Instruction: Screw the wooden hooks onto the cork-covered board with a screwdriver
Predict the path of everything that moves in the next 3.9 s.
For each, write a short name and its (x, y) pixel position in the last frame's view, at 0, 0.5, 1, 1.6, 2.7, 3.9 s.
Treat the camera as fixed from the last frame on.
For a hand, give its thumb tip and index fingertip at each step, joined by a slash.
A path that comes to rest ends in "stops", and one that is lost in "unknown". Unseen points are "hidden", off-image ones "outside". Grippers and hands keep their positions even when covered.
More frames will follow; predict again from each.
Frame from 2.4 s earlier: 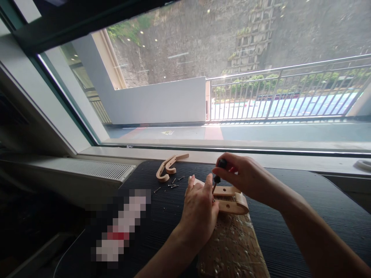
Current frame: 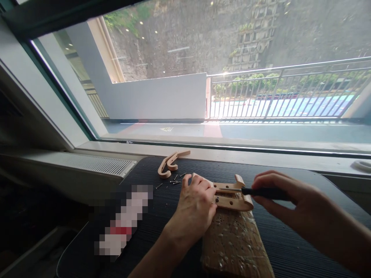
black-handled screwdriver: (255, 192) (258, 235) (256, 221) (241, 218) (240, 178) (224, 182)
left hand: (216, 202)/(220, 196) (209, 187)/(210, 182) (211, 202)/(215, 193) (211, 199)/(215, 201) (214, 184)/(219, 175) (215, 197)/(222, 188)
right hand: (251, 199)/(250, 194) (254, 242)/(251, 234) (244, 221)/(241, 212) (238, 228)/(227, 208) (230, 178)/(224, 175) (222, 179)/(213, 170)

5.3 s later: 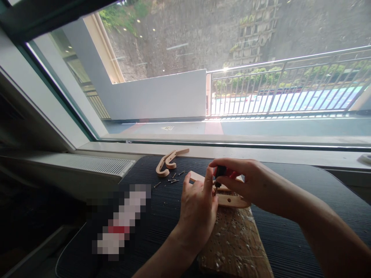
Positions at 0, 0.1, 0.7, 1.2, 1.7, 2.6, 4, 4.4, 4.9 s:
left hand: (214, 194)/(214, 164) (214, 194)/(215, 165) (214, 195)/(214, 165) (214, 195)/(217, 174) (214, 196)/(218, 178) (213, 196)/(219, 180) (214, 196)/(219, 184) (214, 197)/(220, 179) (219, 204)/(222, 185)
right hand: (219, 179)/(209, 171) (218, 178)/(208, 168) (219, 176)/(208, 164) (218, 175)/(207, 162) (216, 174)/(206, 164) (219, 175)/(207, 167) (218, 178)/(202, 168) (218, 177)/(205, 165) (216, 177)/(205, 165)

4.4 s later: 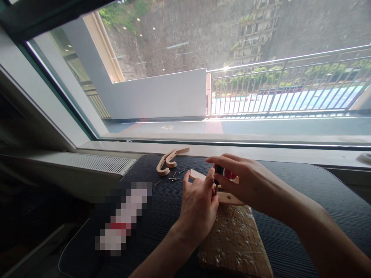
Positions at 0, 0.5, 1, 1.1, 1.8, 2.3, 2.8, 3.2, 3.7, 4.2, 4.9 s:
left hand: (214, 195)/(220, 176) (219, 201)/(222, 182) (218, 199)/(221, 182) (218, 200)/(222, 180) (216, 200)/(218, 169) (211, 198)/(218, 185) (212, 199)/(217, 188) (213, 200)/(217, 186) (212, 199)/(216, 174) (213, 199)/(217, 175) (214, 199)/(218, 178)
right hand: (218, 175)/(206, 163) (216, 175)/(205, 163) (217, 178)/(209, 173) (219, 177)/(209, 169) (224, 177)/(213, 167) (219, 176)/(206, 166) stops

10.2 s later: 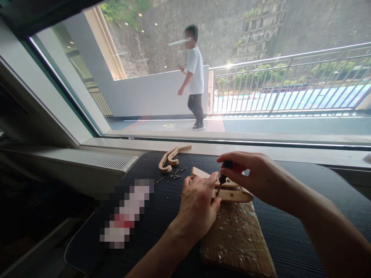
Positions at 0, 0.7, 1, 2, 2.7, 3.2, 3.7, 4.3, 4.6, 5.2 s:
black-handled screwdriver: (224, 175) (223, 174) (222, 174) (221, 174) (221, 173) (223, 174) (217, 174) (218, 174) (214, 175) (217, 174)
left hand: (217, 197)/(219, 173) (217, 198)/(220, 174) (217, 197)/(220, 174) (218, 198)/(220, 177) (217, 197)/(219, 174) (218, 198)/(220, 174) (218, 197)/(220, 184) (214, 197)/(217, 179) (214, 197)/(218, 182) (210, 196)/(216, 178)
right hand: (223, 169)/(217, 163) (224, 172)/(214, 161) (224, 171)/(214, 160) (223, 172)/(212, 161) (223, 170)/(214, 160) (222, 170)/(214, 160) (214, 175)/(209, 168) (219, 172)/(211, 164) (214, 175)/(208, 168) (216, 173)/(210, 164)

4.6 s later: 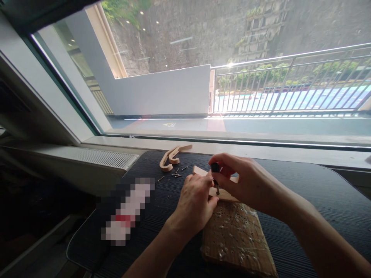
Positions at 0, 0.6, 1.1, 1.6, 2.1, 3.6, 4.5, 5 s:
right hand: (216, 174)/(209, 167) (218, 171)/(212, 163) (218, 171)/(214, 162) (219, 170)/(214, 162) (215, 172)/(219, 170) (217, 172)/(211, 162) (218, 171)/(212, 165) (217, 172)/(214, 165)

